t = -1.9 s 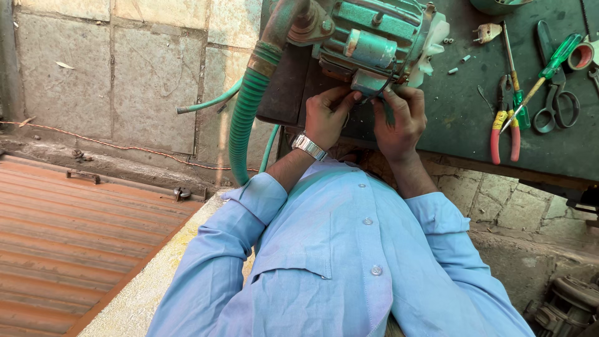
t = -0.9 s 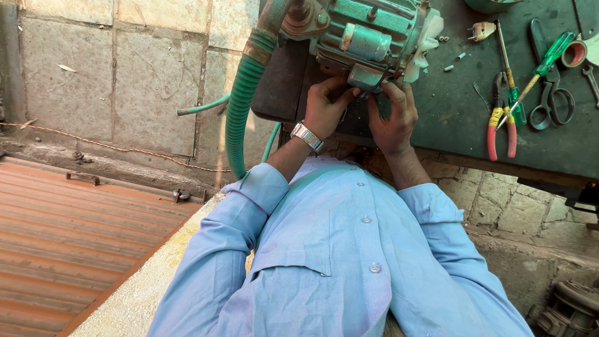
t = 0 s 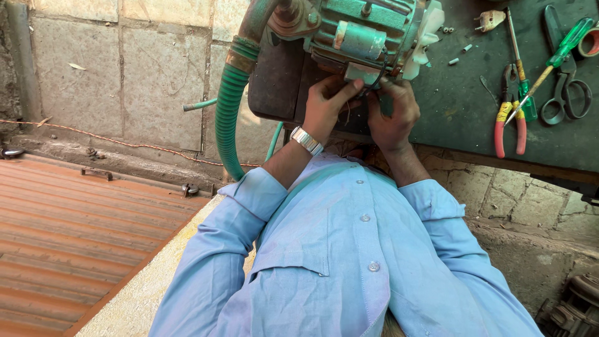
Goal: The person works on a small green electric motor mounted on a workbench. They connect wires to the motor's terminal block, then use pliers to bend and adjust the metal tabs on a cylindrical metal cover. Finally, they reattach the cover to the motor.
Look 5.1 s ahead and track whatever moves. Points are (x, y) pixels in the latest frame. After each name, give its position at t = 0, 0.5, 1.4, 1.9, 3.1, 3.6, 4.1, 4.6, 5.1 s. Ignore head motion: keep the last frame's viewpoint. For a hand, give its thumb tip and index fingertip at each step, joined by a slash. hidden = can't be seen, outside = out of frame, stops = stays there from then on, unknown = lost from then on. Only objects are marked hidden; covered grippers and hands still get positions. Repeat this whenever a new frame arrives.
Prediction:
small green terminal box cover: (362, 74) (362, 73) (359, 76) (361, 76) (361, 83) (364, 88) (372, 92) (371, 101) (369, 92)
bunch of thin motor wires: (348, 110) (343, 107) (344, 109) (345, 107) (344, 115) (340, 114) (350, 95) (347, 95) (345, 97)
left hand: (357, 83)/(358, 81) (357, 79)/(358, 77) (355, 82)/(357, 77) (351, 90)/(354, 80) (346, 95)/(351, 93) (348, 95)/(351, 91) (349, 94)/(352, 87) (356, 95)/(354, 82) (355, 99)/(352, 85)
right hand: (372, 91)/(383, 81) (369, 89)/(381, 83) (381, 80)/(372, 77) (382, 85)/(376, 76) (385, 88)/(381, 77) (390, 88)/(376, 88) (396, 92)/(371, 93) (392, 93)/(374, 85) (387, 92)/(373, 88)

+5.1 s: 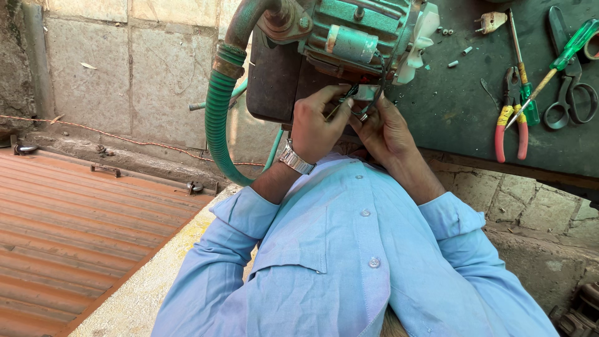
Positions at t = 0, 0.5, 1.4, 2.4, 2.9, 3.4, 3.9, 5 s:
small green terminal box cover: (365, 95) (365, 89) (366, 83) (368, 78) (370, 79) (365, 80) (368, 110) (443, 93)
bunch of thin motor wires: (341, 100) (354, 100) (335, 91) (346, 91) (346, 86) (345, 92) (350, 96) (346, 112)
left hand: (350, 102)/(348, 88) (355, 104)/(355, 86) (342, 84)/(340, 83) (351, 85)/(338, 80) (359, 82)/(361, 62) (362, 90)/(357, 76) (343, 108)/(344, 98) (347, 106)/(355, 86)
right hand: (383, 94)/(369, 91) (384, 86)/(366, 81) (381, 85)/(365, 79) (384, 81)/(372, 80) (385, 81)/(374, 82) (384, 78)/(372, 80) (384, 101)/(385, 103) (448, 100)/(463, 94)

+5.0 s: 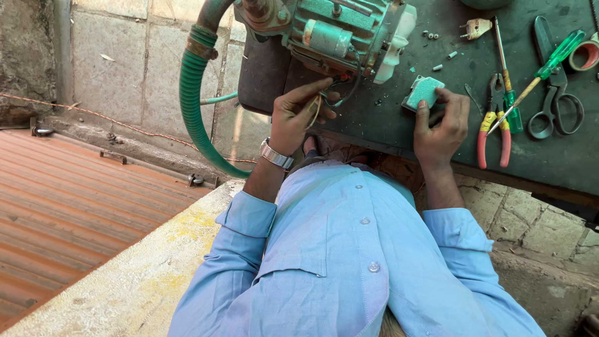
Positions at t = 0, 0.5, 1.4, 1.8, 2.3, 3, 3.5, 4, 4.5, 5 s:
small green terminal box cover: (423, 94) (425, 95) (405, 87) stops
bunch of thin motor wires: (318, 105) (327, 112) (323, 111) (311, 107) (323, 108) (309, 106) (320, 113) (324, 109) (332, 111) (323, 101)
black capacitor cable: (356, 84) (356, 84) (356, 84) (356, 84) (359, 75) (346, 73) (350, 75) stops
left hand: (319, 99)/(327, 79) (309, 100)/(334, 96) (317, 107)/(326, 93) (305, 98)/(315, 90) (312, 101)/(321, 92) (303, 105)/(309, 84) (306, 115)/(319, 99) (311, 113)/(322, 103) (321, 111)/(321, 98) (319, 104)/(313, 94)
right hand: (421, 98)/(437, 93) (431, 105)/(439, 99) (429, 105)/(436, 97) (350, 109)/(350, 101) (342, 93)/(343, 94) (339, 95)/(329, 91) (334, 98)/(312, 86) (333, 94)/(319, 81) (338, 103)/(338, 98) (342, 96)/(339, 91)

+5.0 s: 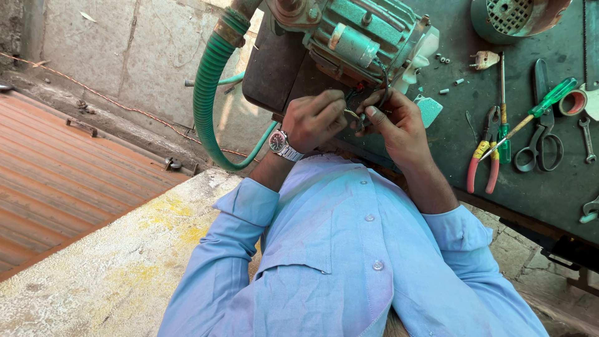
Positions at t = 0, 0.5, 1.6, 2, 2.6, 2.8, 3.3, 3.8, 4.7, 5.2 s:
bunch of thin motor wires: (350, 111) (332, 102) (352, 100) (347, 102) (341, 105) (348, 111) (336, 112) (333, 105) (341, 115) (343, 97)
left hand: (344, 113)/(343, 103) (325, 106)/(325, 101) (357, 134)/(360, 119) (352, 142)/(353, 113) (334, 117)/(336, 111) (345, 128)/(346, 123) (335, 82)/(336, 88) (342, 79)/(345, 81) (353, 92)/(349, 83) (350, 87)/(350, 93)
right hand: (370, 109)/(368, 104) (368, 110)/(371, 101) (384, 63)/(397, 56) (406, 65)/(411, 62) (437, 119)/(442, 117) (448, 122)/(452, 119) (441, 131)/(442, 130) stops

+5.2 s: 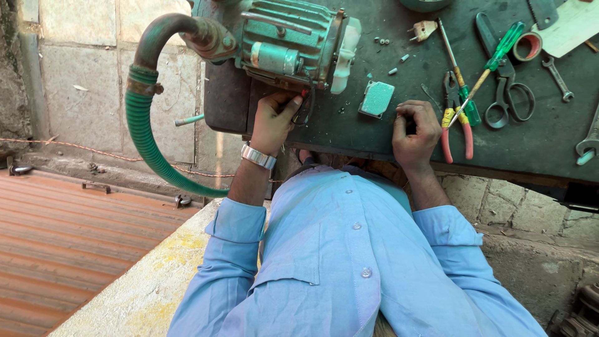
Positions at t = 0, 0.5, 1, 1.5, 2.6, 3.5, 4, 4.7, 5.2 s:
cylindrical metal fan cover: (426, 3) (426, 3) outside (405, 100) (341, 143) (401, 143) (421, 120) (404, 123) (399, 121)
red and yellow pliers: (455, 116) (455, 116) (455, 116) (455, 116) (455, 116) (455, 116) (493, 120) (415, 167) (398, 157)
bunch of thin motor wires: (298, 108) (300, 105) (280, 123) stops
left hand: (301, 97)/(303, 102) (307, 96)/(301, 101) (285, 121)/(272, 115) (408, 129)/(376, 49) (318, 187)/(328, 121) (402, 161)/(385, 95) (401, 121)/(428, 96) (410, 109)/(415, 99) (401, 105)/(405, 97)
right hand: (401, 113)/(401, 112) (402, 90)/(412, 67) (451, 31)/(457, 25) (410, 153)/(413, 142) (428, 123)/(441, 97) (498, 119)/(510, 111) (489, 141)/(509, 116) (411, 186)/(423, 158) (408, 171)/(401, 145)

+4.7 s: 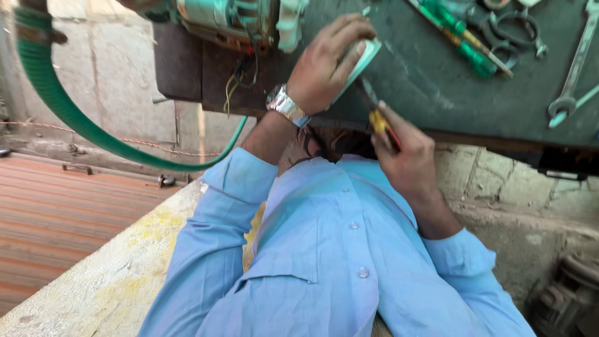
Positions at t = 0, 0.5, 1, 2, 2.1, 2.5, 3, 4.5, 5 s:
cylindrical metal fan cover: (356, 64) (353, 62) (352, 60) (352, 58) (350, 58) (359, 33) (362, 31) (329, 64) (331, 67)
red and yellow pliers: (378, 120) (362, 112) (366, 103) (360, 105) (367, 106) (367, 89) (366, 98) (377, 104) (355, 106)
left hand: (363, 48)/(369, 37) (353, 45)/(360, 37) (352, 46)/(358, 39) (350, 45)/(356, 38) (347, 43)/(356, 35) (364, 6)/(364, 0) (367, 3)/outside (341, 39)/(341, 24) (341, 41)/(341, 30)
right hand: (374, 141)/(383, 107) (372, 126)/(362, 96) (370, 118)/(360, 90) (369, 122)/(356, 95) (369, 115)/(359, 89) (370, 108)/(365, 85) (369, 106)/(360, 81) (381, 126)/(381, 92) (365, 123)/(351, 96)

